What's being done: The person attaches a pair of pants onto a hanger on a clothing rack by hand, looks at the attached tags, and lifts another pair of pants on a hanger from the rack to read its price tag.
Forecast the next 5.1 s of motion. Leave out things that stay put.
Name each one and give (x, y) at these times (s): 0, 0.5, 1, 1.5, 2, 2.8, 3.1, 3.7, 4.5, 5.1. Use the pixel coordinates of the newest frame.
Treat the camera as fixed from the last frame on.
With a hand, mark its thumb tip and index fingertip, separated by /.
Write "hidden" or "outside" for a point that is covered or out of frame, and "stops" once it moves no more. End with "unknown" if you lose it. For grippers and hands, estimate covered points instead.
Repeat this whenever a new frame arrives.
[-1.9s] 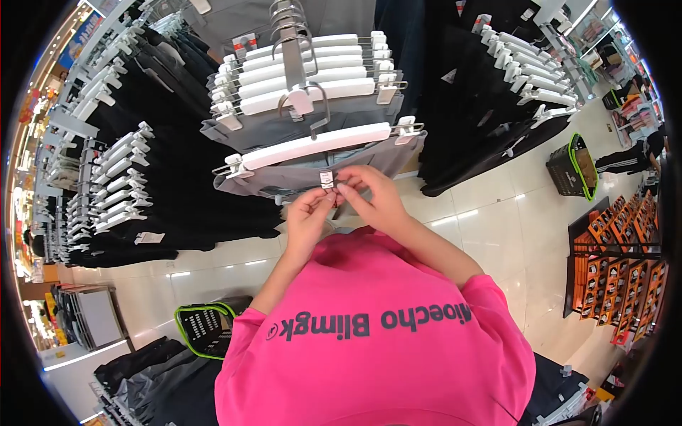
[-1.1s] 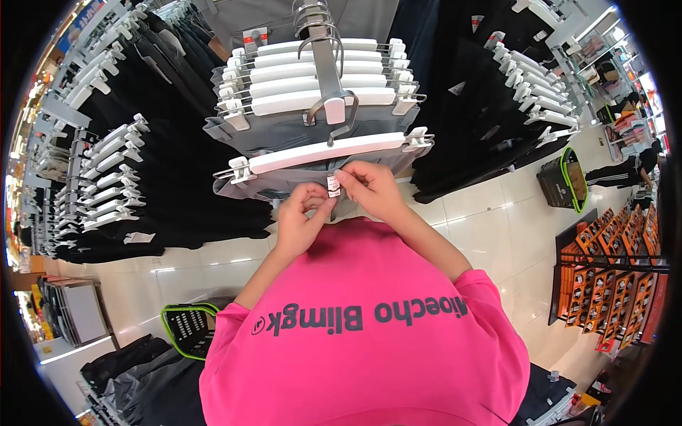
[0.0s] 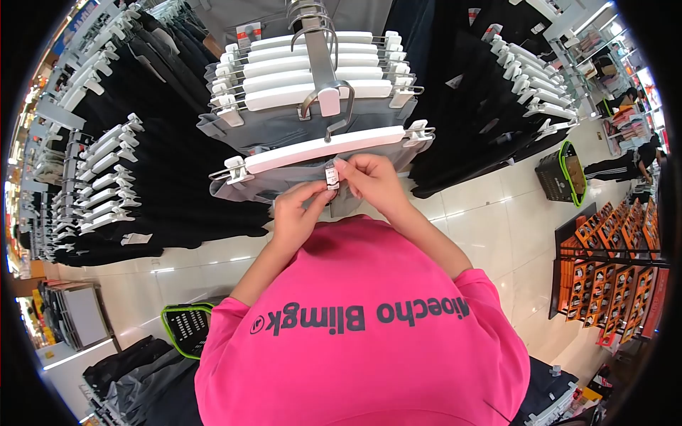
left hand: (328, 193)/(327, 185) (330, 196)/(329, 187) (330, 200)/(329, 183) (325, 201)/(321, 176) (344, 222)/(341, 226) (340, 218)/(336, 225) (342, 220)/(340, 224) (342, 226)/(344, 222) (280, 204)/(272, 190) (281, 222)/(278, 208)
right hand: (338, 162)/(343, 183) (338, 165)/(341, 183) (349, 189)/(349, 182) (342, 213)/(341, 199) (356, 182)/(346, 187) (358, 186)/(343, 184) (355, 190)/(344, 181) (351, 188)/(343, 182) (354, 203)/(352, 188) (308, 204)/(307, 194)

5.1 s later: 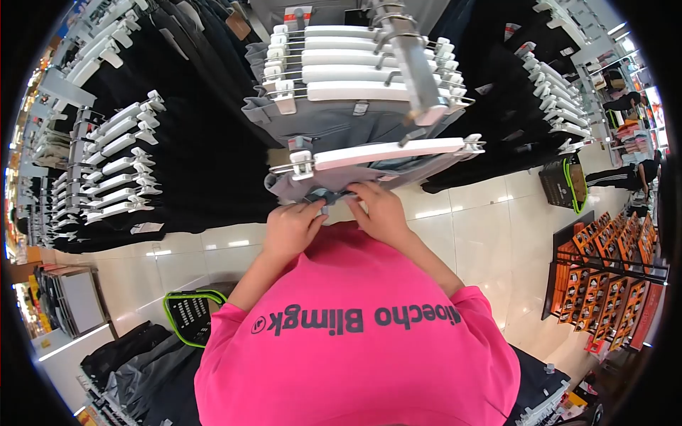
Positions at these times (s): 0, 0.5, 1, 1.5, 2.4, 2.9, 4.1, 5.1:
gray pants on white clip hanger: (368, 173) (355, 175) (364, 171) (368, 172) (362, 175) (360, 173) (354, 177) (350, 174)
left hand: (324, 217)/(322, 203) (320, 218)/(319, 202) (323, 215)/(318, 188) (329, 216)/(324, 196) (325, 227)/(326, 212) (313, 228)/(317, 214) (314, 218)/(317, 198) (299, 205)/(301, 190)
right hand: (354, 200)/(352, 190) (348, 200)/(351, 194) (351, 201)/(356, 194) (352, 204)/(355, 187) (352, 220)/(352, 207) (348, 216)/(355, 207) (349, 226)/(354, 219) (391, 201)/(392, 193)

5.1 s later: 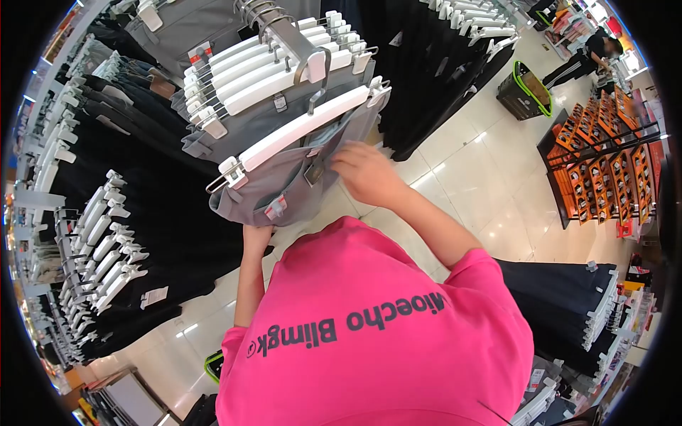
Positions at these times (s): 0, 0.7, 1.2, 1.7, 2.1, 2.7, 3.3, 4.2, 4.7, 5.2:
gray pants on white clip hanger: (298, 165) (300, 166) (299, 170) (316, 170) (323, 171) (326, 162) (303, 159) (293, 161) (306, 162) (316, 151)
left hand: (274, 217)/(270, 203) (297, 231)/(288, 209) (291, 220)/(279, 203) (287, 218)/(285, 188) (286, 216)/(308, 195) (280, 247)/(300, 205) (273, 249)/(293, 207) (263, 218)/(270, 208) (260, 199)/(254, 195) (285, 180)/(287, 180)
right hand: (346, 170)/(343, 164) (314, 146)/(307, 137) (307, 152)/(298, 141) (322, 169)/(309, 155) (365, 188)/(358, 180) (324, 203)/(338, 180) unknown

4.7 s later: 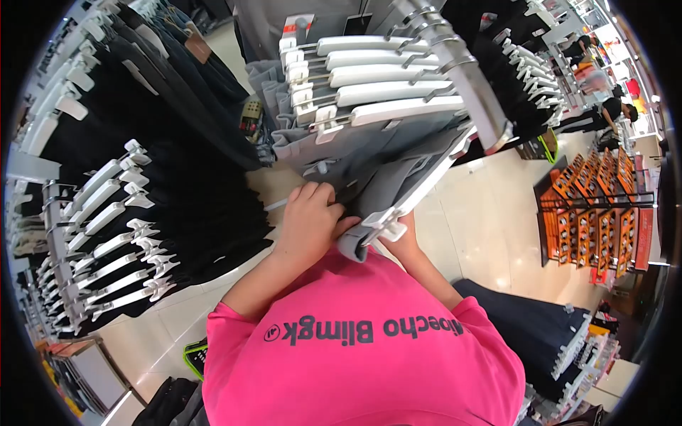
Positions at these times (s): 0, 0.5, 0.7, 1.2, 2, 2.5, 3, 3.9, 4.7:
gray pants on white clip hanger: (392, 190) (402, 180) (408, 177) (403, 189) (425, 185) (433, 180) (422, 185) (502, 276) (518, 386)
left hand: (345, 222)/(339, 216) (373, 206)/(369, 204) (398, 170)/(394, 193) (386, 208)/(380, 209) (376, 178)/(371, 194) (347, 225)/(330, 204) (371, 221)/(363, 202) (461, 320)/(453, 308) outside
right hand: (365, 226)/(391, 189) (393, 218)/(397, 188) (401, 213)/(400, 186) (422, 210)/(415, 195) (467, 176)/(472, 173) (494, 142)/(498, 140) (477, 148)/(471, 138) (554, 204)/(543, 193) (593, 300)/(580, 295)

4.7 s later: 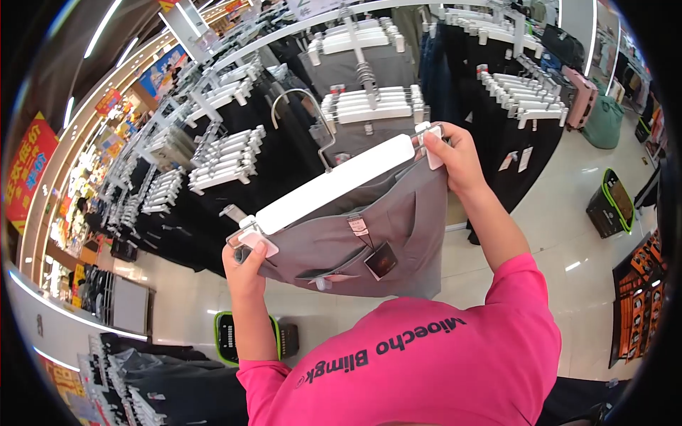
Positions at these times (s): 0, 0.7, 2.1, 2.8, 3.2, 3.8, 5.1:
gray pants on white clip hanger: (357, 229) (304, 250) (381, 277) (356, 307) (352, 311) (319, 313) (311, 264)
left hand: (259, 243)/(256, 225) (227, 249)/(231, 236) (341, 282)/(328, 262) (318, 316)/(314, 303) (316, 323)/(311, 310) (273, 327)/(266, 311) (245, 268)/(242, 259)
right hand: (424, 135)/(415, 142) (376, 165)/(374, 160) (396, 198)/(398, 161) (333, 256)/(338, 246) (326, 263)/(333, 253) (358, 208)/(360, 194) (340, 205)/(341, 191)

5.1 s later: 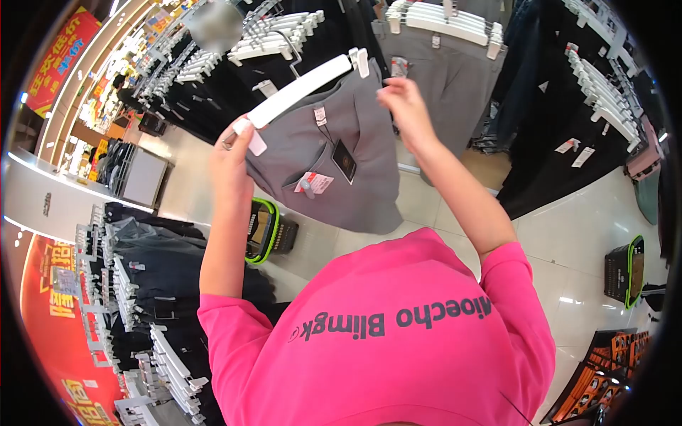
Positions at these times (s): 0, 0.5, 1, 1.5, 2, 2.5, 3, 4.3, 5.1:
gray pants on white clip hanger: (325, 144) (382, 135) (355, 131) (359, 37) (344, 30) (330, 47) (326, 61) (329, 97) (355, 73)
left hand: (248, 126)/(250, 117) (382, 156)/(367, 137) (325, 165)/(321, 145) (317, 121)/(309, 105) (340, 77)/(313, 45) (314, 79)/(294, 57) (308, 89)/(302, 74) (357, 80)/(368, 83) (305, 65)/(339, 69)
right hand: (380, 92)/(386, 82) (377, 129)/(386, 116) (382, 96)/(362, 75) outside outside (411, 0)/outside (386, 14)/outside (290, 109)/(294, 82) (311, 94)/(339, 84)

